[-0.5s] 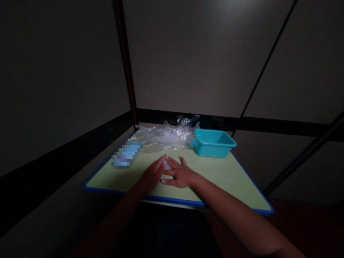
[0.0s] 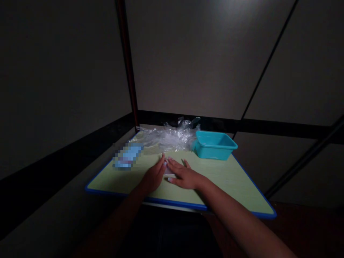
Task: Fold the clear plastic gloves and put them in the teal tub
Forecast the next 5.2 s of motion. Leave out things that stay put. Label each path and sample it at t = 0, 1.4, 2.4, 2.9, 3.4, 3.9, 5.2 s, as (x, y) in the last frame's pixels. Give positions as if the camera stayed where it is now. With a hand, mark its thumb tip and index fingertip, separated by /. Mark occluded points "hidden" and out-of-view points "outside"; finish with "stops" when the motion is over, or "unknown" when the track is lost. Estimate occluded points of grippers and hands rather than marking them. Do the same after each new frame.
left hand: (165, 165)/(164, 154) (170, 184)/(173, 174) (163, 174)/(166, 163) (160, 183)/(166, 173) (160, 181)/(165, 176) (159, 179)/(164, 170) (162, 179)/(165, 175)
right hand: (169, 181)/(166, 161) (168, 179)/(164, 162) (168, 179)/(164, 164) (167, 181)/(166, 162) (168, 182)/(166, 162) (167, 190)/(162, 169) (164, 166)/(170, 163)

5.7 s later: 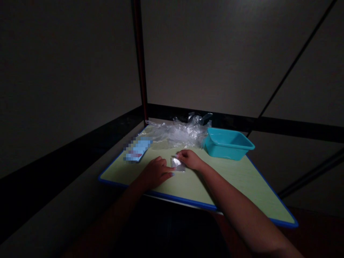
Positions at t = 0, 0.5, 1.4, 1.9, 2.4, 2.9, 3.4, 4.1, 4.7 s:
clear plastic glove: (178, 164) (178, 165) (179, 167) (178, 167) (181, 161) (189, 147) (184, 145) stops
left hand: (173, 175)/(175, 171) (172, 174)/(174, 171) (171, 174)/(174, 171) (170, 169)/(170, 162) (170, 168)/(170, 161) (186, 140)/(192, 145) (181, 145)/(184, 144) (179, 143)/(181, 141) (179, 142)/(182, 140)
right hand: (176, 157)/(178, 160) (178, 163)/(180, 162) (176, 160)/(182, 162) (176, 159)/(180, 162) (180, 153)/(184, 157) (194, 139)/(195, 146) (194, 140)/(193, 146) (191, 144)/(192, 145) (193, 144)/(189, 143)

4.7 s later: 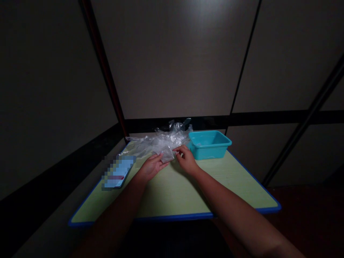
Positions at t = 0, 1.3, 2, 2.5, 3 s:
clear plastic glove: (167, 155) (168, 157) (166, 162) (166, 161) (169, 159)
right hand: (177, 153)/(173, 152) (171, 158)/(170, 152) (169, 161)/(168, 151) (168, 158)/(171, 159) (172, 152)/(174, 156)

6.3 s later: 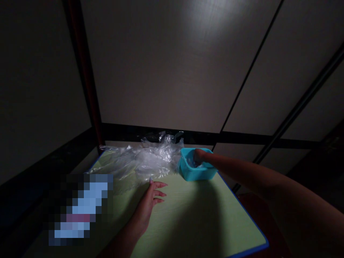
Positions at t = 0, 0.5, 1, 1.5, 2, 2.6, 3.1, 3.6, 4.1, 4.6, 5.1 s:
clear plastic glove: hidden hidden hidden (152, 166) (148, 167) (152, 161) (172, 188) (165, 197) (171, 200) (173, 206) (173, 206)
left hand: (154, 179)/(165, 186) (154, 178)/(165, 186) (154, 178)/(165, 188) (159, 181)/(162, 190) (158, 179)/(159, 192) (150, 175)/(153, 184) (156, 177)/(157, 181) (150, 171)/(157, 176) (161, 183)/(157, 182) (159, 182)/(156, 180) (159, 185)/(157, 177)
right hand: (188, 159)/(188, 157) (193, 161)/(189, 162) (190, 169)/(185, 168) (194, 154)/(189, 156) (156, 167)/(147, 163) (155, 147)/(151, 140) (172, 181)/(169, 172) (165, 195)/(161, 177) (167, 187)/(163, 181) (169, 189)/(168, 188) (168, 187)/(166, 184)

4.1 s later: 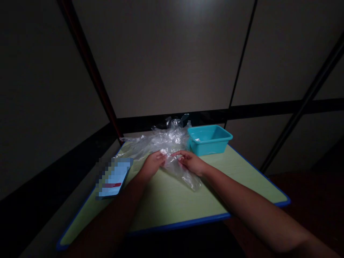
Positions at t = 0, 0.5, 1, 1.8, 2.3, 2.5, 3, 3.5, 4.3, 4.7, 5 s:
clear plastic glove: (180, 169) (182, 174) (182, 173) (176, 170) (166, 163) (166, 155) (163, 163) (170, 164) (167, 166) (171, 167) (173, 165)
left hand: (169, 156)/(167, 157) (168, 155)/(166, 156) (168, 158)/(166, 153) (159, 149)/(159, 149) (164, 152)/(165, 156) (157, 147)/(157, 155) (158, 149)/(164, 145) (159, 151)/(157, 152) (154, 149)/(152, 152) (164, 154)/(166, 153) (162, 150)/(169, 148)
right hand: (175, 159)/(172, 156) (178, 161)/(178, 161) (175, 157)/(175, 157) (180, 149)/(181, 155) (180, 147)/(180, 156) (180, 146)/(182, 152) (173, 158)/(176, 161) (178, 155)/(180, 157) (175, 157)/(177, 160) (178, 152)/(179, 149) (181, 147)/(179, 152)

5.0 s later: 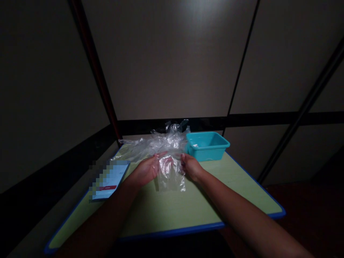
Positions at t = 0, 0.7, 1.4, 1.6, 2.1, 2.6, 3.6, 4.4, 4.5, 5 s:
clear plastic glove: (170, 170) (169, 169) (163, 160) (164, 161) (166, 160) (167, 173) (159, 175) (156, 172) (158, 175) (161, 172)
left hand: (159, 154)/(167, 153) (162, 157)/(173, 159) (147, 148)/(156, 144) (146, 147)/(156, 144) (143, 145)/(157, 142) (121, 142)/(140, 140) (154, 152)/(152, 156) (147, 149)/(144, 152) (146, 150)/(143, 154) (144, 151)/(139, 146)
right hand: (179, 152)/(177, 157) (182, 150)/(176, 158) (176, 157)/(177, 161) (182, 149)/(182, 157) (177, 157)/(180, 160) (182, 171)/(184, 170) (173, 167)/(178, 169) (174, 160)/(178, 164) (174, 161)/(179, 165) (181, 162)/(183, 166)

